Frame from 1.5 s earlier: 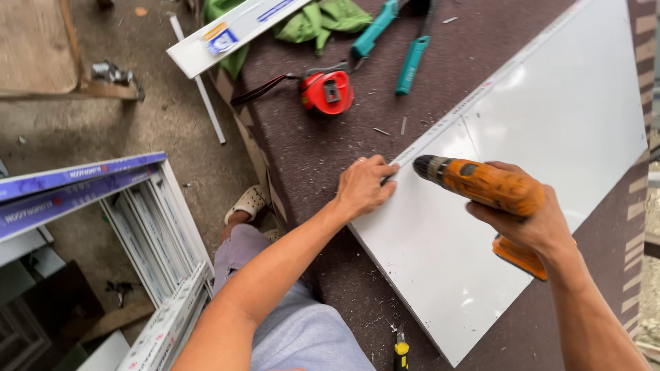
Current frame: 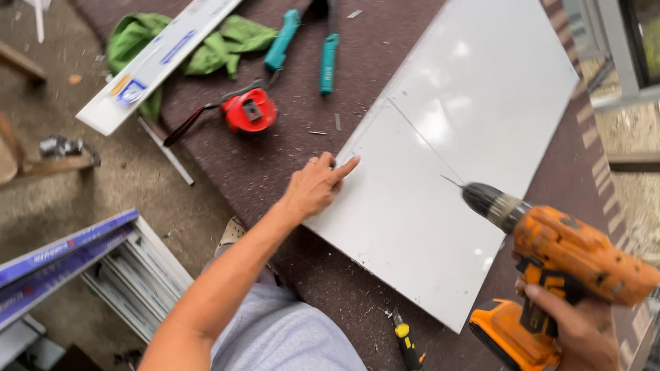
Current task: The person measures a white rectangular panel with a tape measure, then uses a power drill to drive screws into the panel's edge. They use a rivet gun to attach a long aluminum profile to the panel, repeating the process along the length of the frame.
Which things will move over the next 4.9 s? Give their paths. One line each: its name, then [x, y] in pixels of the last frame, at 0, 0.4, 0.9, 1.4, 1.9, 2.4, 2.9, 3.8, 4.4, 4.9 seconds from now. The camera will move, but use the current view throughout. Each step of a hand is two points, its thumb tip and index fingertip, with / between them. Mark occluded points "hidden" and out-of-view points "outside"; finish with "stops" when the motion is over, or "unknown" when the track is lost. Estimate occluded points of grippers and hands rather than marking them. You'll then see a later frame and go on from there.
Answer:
orange cordless drill: [562, 263] outside outside outside stops
red tape measure: [250, 110] [250, 110] [250, 110] [250, 110] [250, 110] [250, 110] [250, 110] [253, 118] [337, 283] outside
yellow and black utility knife: [404, 340] [404, 340] [404, 340] [404, 340] [404, 340] [404, 340] [404, 340] [404, 340] outside outside
left hand: [340, 184]/[359, 158] [369, 168]/[365, 123] [396, 277]/[404, 229] [378, 304]/[376, 296] [367, 310]/[372, 296] [342, 301]/[323, 301] [403, 216]/[413, 182] [251, 147]/[235, 118] [313, 302]/[337, 264] outside
right hand: [532, 284]/[540, 252] outside [473, 369]/[495, 364] [468, 312]/[490, 309] [489, 306]/[488, 301] [430, 287]/[457, 270] [382, 325]/[387, 304] outside [396, 364]/[416, 366] outside

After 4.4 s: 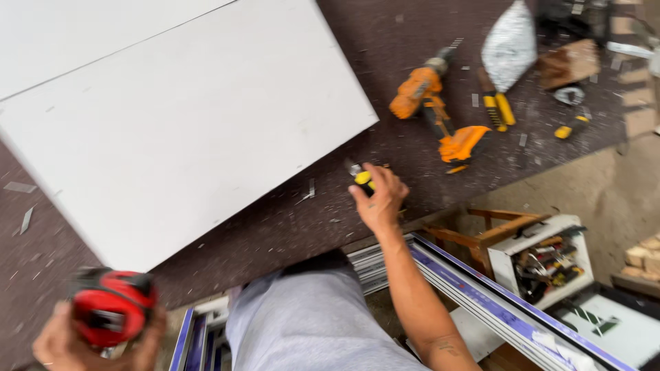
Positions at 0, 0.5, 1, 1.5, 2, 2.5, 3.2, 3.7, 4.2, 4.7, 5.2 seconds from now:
red tape measure: [111, 306] [416, 183] [437, 123] stops
teal-handled rivet gun: outside outside outside outside outside outside outside outside [26, 317] [122, 330] [154, 314]
yellow and black utility knife: [365, 181] [392, 172] stops
small metal rivet: hidden hidden [319, 176] [266, 211] hidden hidden hidden [81, 309] outside [66, 255] [172, 195]
left hand: [156, 311]/[80, 306] [401, 205]/[422, 161] [312, 182]/[307, 180] [265, 218]/[266, 199] [113, 249]/[118, 244] [142, 259]/[148, 254] [22, 296]/[28, 268] [53, 308]/[61, 303] outside [11, 258]/[47, 246] [141, 282]/[78, 224]
right hand: [352, 187]/[367, 166] [432, 197]/[432, 189] [407, 177]/[408, 167] [324, 171]/[321, 167] [345, 161]/[346, 155] [350, 188]/[356, 185] outside outside [88, 249]/[78, 214] [182, 287]/[174, 261] [224, 258]/[220, 232]

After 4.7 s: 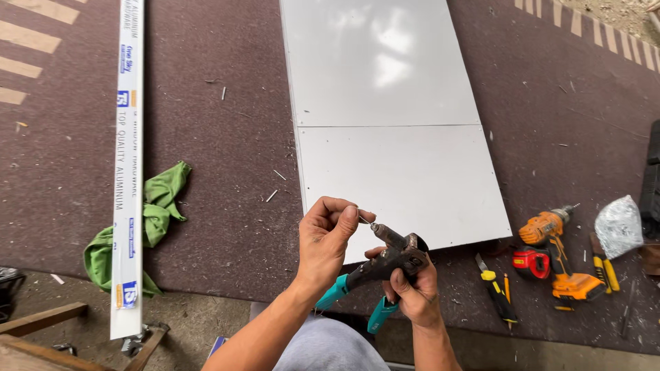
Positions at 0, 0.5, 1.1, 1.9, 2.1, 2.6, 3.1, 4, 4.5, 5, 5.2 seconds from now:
teal-handled rivet gun: [384, 273] [418, 266] [401, 276] [406, 270] [431, 265] [453, 273] [447, 277] [437, 272] [443, 279] stops
small metal rivet: [364, 220] [385, 217] [363, 244] [340, 223] [364, 224] hidden hidden hidden hidden hidden hidden
left hand: [352, 208]/[355, 212] [402, 250]/[386, 206] [378, 256]/[373, 232] [348, 227]/[344, 212] [369, 225]/[373, 213] [434, 255]/[445, 258] [423, 243]/[447, 254] [421, 240]/[445, 249] [425, 241]/[445, 256] stops
right hand: [398, 270]/[385, 255] [408, 268]/[406, 252] [392, 300]/[408, 241] [457, 328]/[391, 273] [483, 318]/[424, 275] [487, 313]/[460, 285] [475, 314]/[464, 294] [476, 334]/[453, 301] [458, 340]/[447, 317] [438, 335]/[437, 326] [449, 338]/[444, 323]

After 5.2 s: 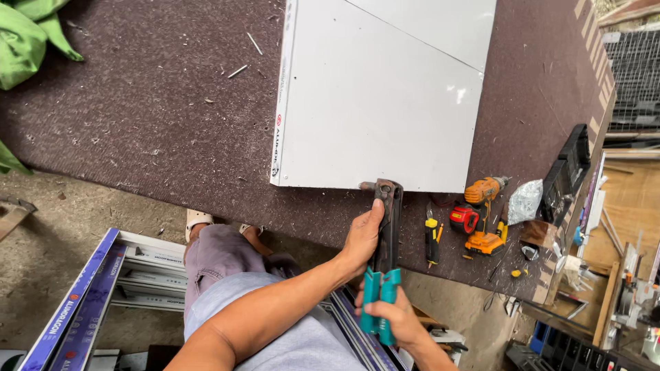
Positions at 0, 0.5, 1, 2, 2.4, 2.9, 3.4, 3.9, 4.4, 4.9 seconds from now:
teal-handled rivet gun: [384, 258] [427, 304] [391, 300] [398, 282] [410, 281] [408, 276] [414, 249] [416, 244] [413, 248] [418, 250]
small metal rivet: hidden hidden [384, 225] [414, 232] [410, 225] hidden hidden hidden hidden hidden
left hand: [378, 205]/[391, 227] [426, 301]/[429, 282] [387, 205]/[387, 189] [410, 219]/[417, 207] [408, 217]/[410, 228] [395, 207]/[398, 212] [401, 217]/[416, 236] [409, 198]/[421, 212] [413, 200]/[424, 216] [413, 202]/[423, 221]
right hand: [368, 307]/[364, 288] [430, 343]/[428, 316] [395, 311]/[393, 292] [404, 294]/[395, 283] [411, 292]/[410, 276] [423, 263]/[399, 260] [429, 210]/[406, 228] [436, 200]/[420, 210] [401, 289]/[392, 276] [417, 300]/[408, 276]

